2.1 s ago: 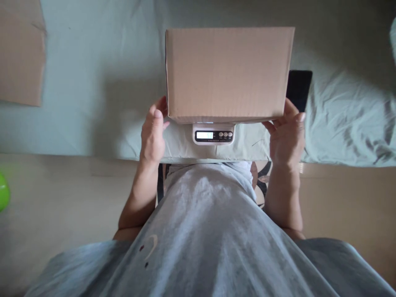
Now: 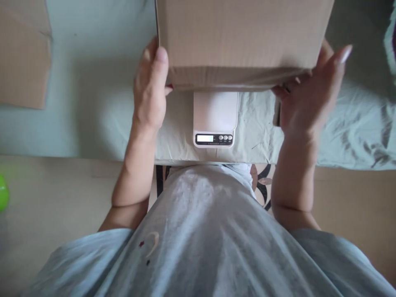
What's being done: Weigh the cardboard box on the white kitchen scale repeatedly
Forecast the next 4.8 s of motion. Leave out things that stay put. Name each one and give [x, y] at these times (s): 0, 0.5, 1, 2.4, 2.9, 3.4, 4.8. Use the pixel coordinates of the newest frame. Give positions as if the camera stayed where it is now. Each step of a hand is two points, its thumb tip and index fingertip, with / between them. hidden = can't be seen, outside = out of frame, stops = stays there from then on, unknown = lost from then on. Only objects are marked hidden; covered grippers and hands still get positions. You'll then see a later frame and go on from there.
brown cardboard box: [241, 37] [228, 77] [226, 36] [226, 36] [226, 36] [236, 29] [231, 81]
left hand: [160, 49]/[164, 35] [167, 112]/[173, 94] [158, 113]/[167, 97] unknown
right hand: [344, 52]/[304, 35] [297, 113]/[278, 97] [306, 116]/[280, 101] [291, 50]/[270, 44] [289, 50]/[271, 51] [335, 28]/[297, 17] [312, 118]/[286, 99]

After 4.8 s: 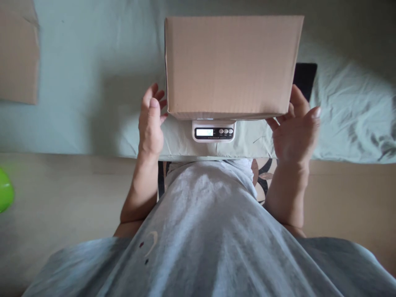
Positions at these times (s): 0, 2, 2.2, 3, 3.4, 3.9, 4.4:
brown cardboard box: [231, 68] [231, 68] [229, 18] [233, 61] [232, 63] [232, 63] [235, 53]
left hand: [151, 102]/[155, 83] [160, 47]/[170, 43] [159, 29]/[171, 20] [160, 103]/[170, 88] [147, 103]/[162, 90] [151, 108]/[165, 102] [158, 95]/[164, 79]
right hand: [321, 107]/[292, 86] [292, 35]/[269, 40] [297, 21]/[275, 25] [287, 109]/[276, 95] [304, 105]/[280, 91] [295, 107]/[267, 102] [314, 89]/[287, 80]

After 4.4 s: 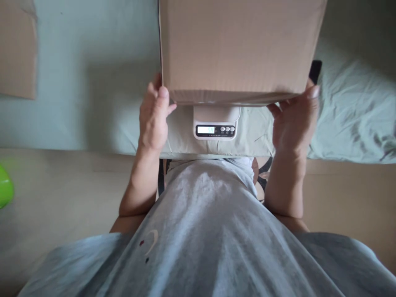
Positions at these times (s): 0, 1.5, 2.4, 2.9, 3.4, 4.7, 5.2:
brown cardboard box: [239, 46] [229, 18] [232, 51] [235, 60] [235, 58] [227, 30] [226, 29]
right hand: [321, 85]/[292, 76] [297, 21]/[268, 30] [303, 96]/[282, 80] [302, 103]/[280, 89] [313, 100]/[285, 86] [288, 25]/[269, 25] [293, 41]/[268, 43]

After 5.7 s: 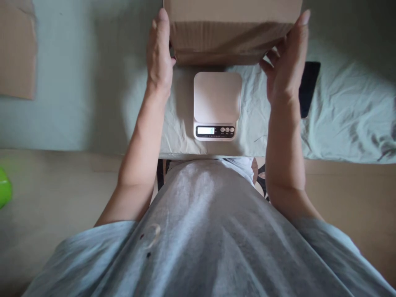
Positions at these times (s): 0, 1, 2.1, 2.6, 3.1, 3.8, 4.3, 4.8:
brown cardboard box: [230, 23] [233, 63] [242, 50] [235, 12] [229, 19] [246, 26] [235, 59] [233, 61]
left hand: [158, 26]/[159, 8] [154, 101]/[165, 85] [156, 73]/[164, 57] [165, 32]/[169, 18] [161, 51]/[169, 47] [159, 49]/[162, 36] [164, 108]/[170, 95] [159, 106]/[170, 102]
right hand: [304, 17]/[280, 12] [302, 109]/[276, 98] [326, 79]/[296, 70] unknown

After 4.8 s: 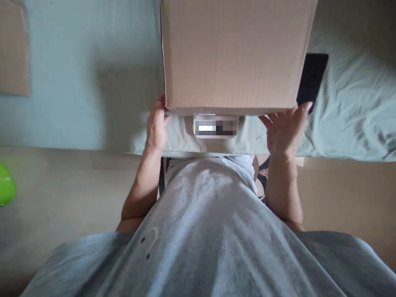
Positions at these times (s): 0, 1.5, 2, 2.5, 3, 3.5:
brown cardboard box: [235, 53] [234, 21] [233, 23] [244, 16] [240, 56] [231, 72]
left hand: [158, 103]/[168, 98] [169, 28]/[169, 20] unknown
right hand: [314, 102]/[278, 90] [295, 23]/[280, 19] [309, 30]/[277, 29] outside [321, 99]/[289, 83] [308, 106]/[279, 92]

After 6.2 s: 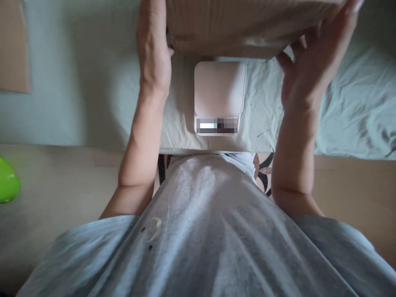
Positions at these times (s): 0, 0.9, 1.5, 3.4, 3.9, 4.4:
brown cardboard box: [247, 20] [240, 68] [240, 68] [247, 11] [243, 50] [240, 54]
left hand: [156, 5]/outside [160, 96]/[170, 79] [161, 99]/[168, 90] unknown
right hand: [352, 0]/outside [322, 105]/[290, 91] [304, 104]/[282, 100] outside [326, 93]/[291, 88] [315, 97]/[284, 90]

